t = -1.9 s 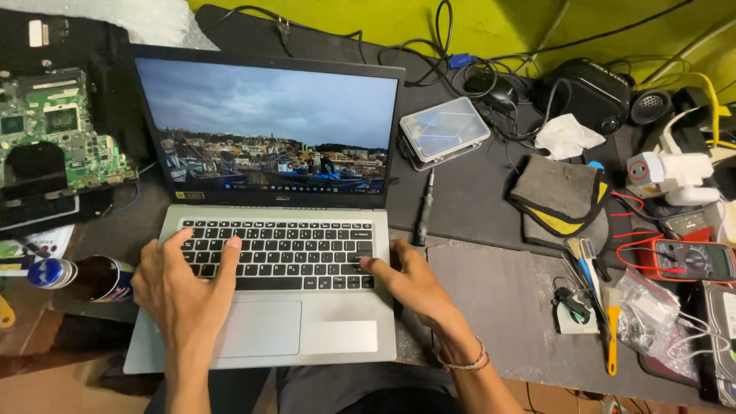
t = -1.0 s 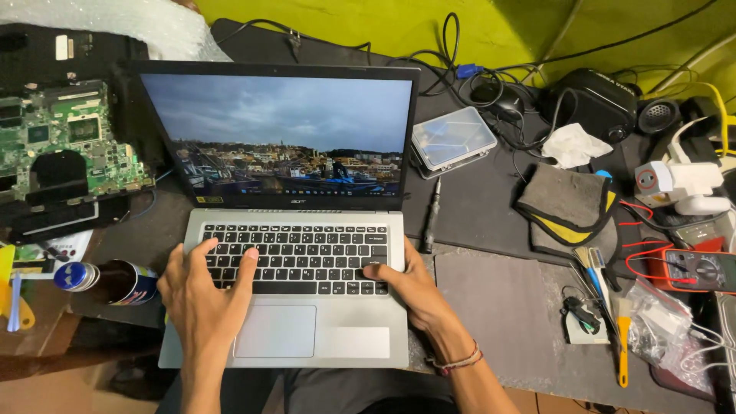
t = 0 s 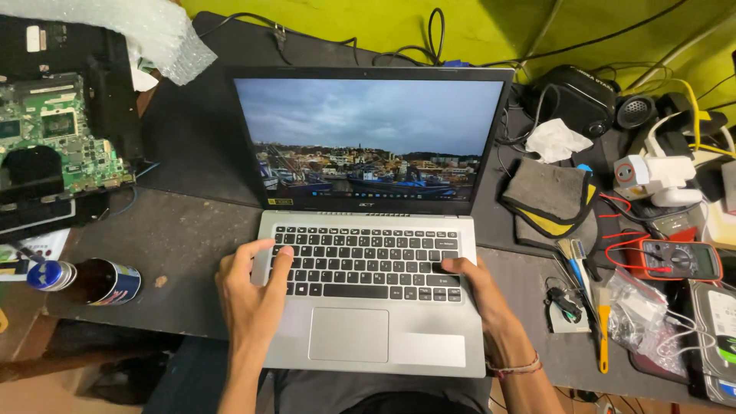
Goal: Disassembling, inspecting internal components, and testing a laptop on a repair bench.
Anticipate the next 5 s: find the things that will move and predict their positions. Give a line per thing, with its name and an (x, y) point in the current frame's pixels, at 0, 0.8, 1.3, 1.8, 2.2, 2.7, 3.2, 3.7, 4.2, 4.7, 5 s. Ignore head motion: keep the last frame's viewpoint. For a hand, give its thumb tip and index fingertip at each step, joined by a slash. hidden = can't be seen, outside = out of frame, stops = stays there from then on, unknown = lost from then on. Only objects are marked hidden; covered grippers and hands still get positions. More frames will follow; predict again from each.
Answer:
silver Acer laptop: (368, 224) (336, 212) (322, 201) (322, 201) (322, 201) (322, 201) (322, 201) (322, 201) (322, 201) (339, 243) (342, 263)
brown glass bottle with blue cap: (92, 282) (92, 282) (92, 282) (43, 291) outside outside outside outside hidden hidden hidden
left hand: (285, 253)/(276, 243) (257, 254)/(256, 270) (83, 303)/(5, 317) (45, 300)/(10, 287) outside outside outside outside (370, 131)/(365, 73) (401, 205)/(375, 171) (412, 260)/(382, 217)
right hand: (445, 265)/(436, 252) (396, 230)/(440, 252) (261, 253)/(279, 253) (65, 344)/(71, 307) outside outside outside (108, 300)/(92, 289) (369, 292)/(372, 283) (406, 281)/(404, 282) (447, 249)/(447, 251)

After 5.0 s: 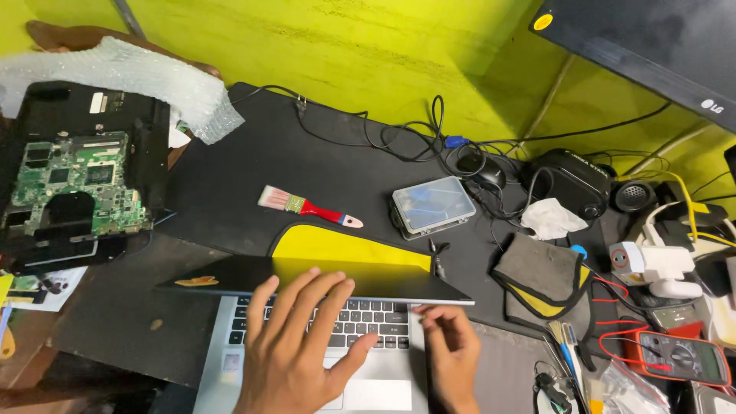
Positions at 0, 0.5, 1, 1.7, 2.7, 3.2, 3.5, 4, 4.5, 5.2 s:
silver Acer laptop: (322, 322) (319, 329) (319, 329) (319, 329) (319, 329) (323, 325) (326, 305) (332, 235) (333, 213) (332, 219)
red-handled paintbrush: (309, 208) (335, 216) (340, 216) (520, 269) (554, 254) (545, 281) stops
clear plastic tool box: (432, 207) (432, 207) (432, 207) (454, 207) (504, 236) (489, 239) stops
left hand: (373, 334)/(350, 289) (324, 237)/(336, 195) (330, 225)/(337, 212) (442, 248)/(452, 176) (542, 285)/(505, 238) (390, 296)/(384, 288) (386, 248)/(364, 251) (395, 154)/(370, 163) (384, 90)/(357, 113) outside/(457, 382)
right hand: (427, 318)/(427, 320) (411, 230)/(406, 222) (356, 224)/(360, 205) (539, 306)/(541, 307) (528, 272)/(530, 252) (419, 321)/(425, 303) (414, 301)/(426, 285) (400, 256)/(424, 240) (397, 256)/(419, 238) (384, 259)/(393, 247)

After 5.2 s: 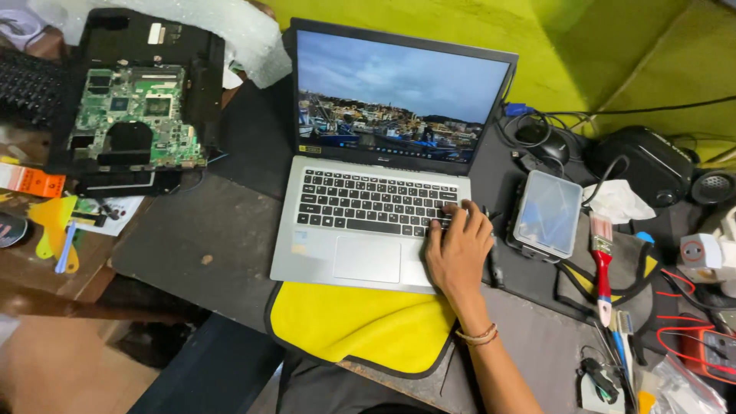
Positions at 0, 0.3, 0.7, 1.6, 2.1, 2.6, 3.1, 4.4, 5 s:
left hand: outside/(538, 348) (451, 344)/(484, 270) (352, 217)/(329, 183) (332, 224)/(294, 203) (371, 227)/(359, 201) (349, 229)/(364, 217) (359, 224)/(367, 218) (369, 228)/(370, 219) (369, 229)/(370, 220)
right hand: (436, 224)/(446, 213) (433, 224)/(448, 212) (358, 267)/(366, 243) (363, 289)/(369, 241) (391, 238)/(400, 229) (412, 227)/(411, 226) (421, 230)/(416, 212) (412, 223)/(420, 208) (410, 224)/(420, 209)

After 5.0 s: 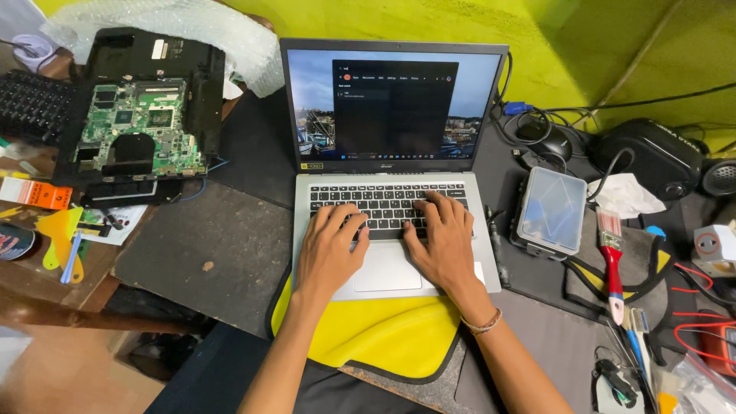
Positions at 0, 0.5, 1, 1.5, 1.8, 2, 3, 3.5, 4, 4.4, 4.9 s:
left hand: (364, 228)/(365, 220) (365, 229)/(366, 220) (365, 228)/(366, 213) (369, 231)/(365, 214) (369, 233)/(365, 215) (370, 232)/(364, 214) (372, 224)/(333, 190) (381, 238)/(358, 199) (179, 208)/(163, 162) (256, 178)/(262, 161) (298, 188)/(281, 169)
right hand: (406, 223)/(416, 207) (402, 228)/(415, 207) (405, 224)/(421, 205) (398, 234)/(401, 231) (406, 227)/(416, 213) (413, 221)/(429, 204) (409, 223)/(425, 206) (407, 223)/(422, 207) (437, 172)/(435, 148) (390, 164)/(372, 148) (367, 213)/(344, 206)

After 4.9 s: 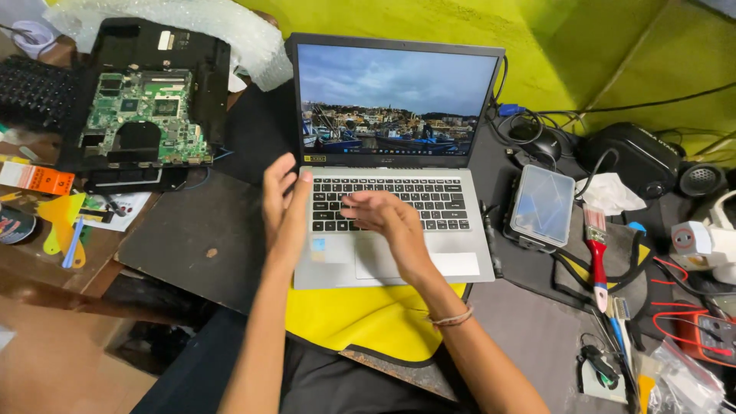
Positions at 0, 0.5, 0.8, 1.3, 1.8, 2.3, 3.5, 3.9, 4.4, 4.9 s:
silver Acer laptop: (389, 171) (385, 173) (381, 176) (374, 196) (378, 190) (379, 185) (380, 181) (377, 172) (395, 145) (390, 147)
left hand: (307, 175)/(290, 158) (325, 211)/(299, 199) (327, 202)/(302, 208) (312, 200)/(290, 226) (255, 227)/(274, 193) (288, 231)/(278, 177) (296, 210)/(279, 178) (298, 187)/(274, 178) (303, 88)/(278, 116) (319, 217)/(277, 191)
right hand: (374, 200)/(352, 194) (465, 245)/(486, 227) (467, 230)/(485, 224) (483, 236)/(476, 235) (486, 225)/(493, 222) (492, 210)/(490, 211) (390, 242)/(381, 243) (347, 238)/(347, 224) (342, 235)/(342, 226) (329, 234)/(331, 231)

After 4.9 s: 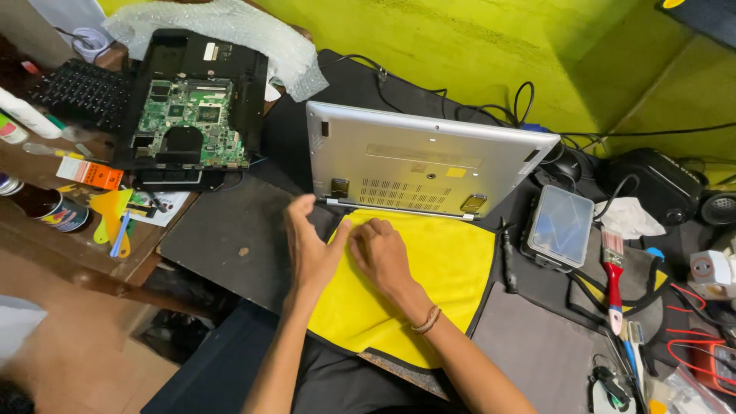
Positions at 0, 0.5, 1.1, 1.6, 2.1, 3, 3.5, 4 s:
left hand: (346, 226)/(309, 199) (380, 259)/(382, 252) (535, 314)/(539, 315) (624, 353)/(625, 356) outside outside outside outside/(712, 413)
right hand: (353, 242)/(354, 238) (389, 258)/(400, 233) (532, 316)/(552, 297) (615, 356)/(641, 349) outside outside outside outside

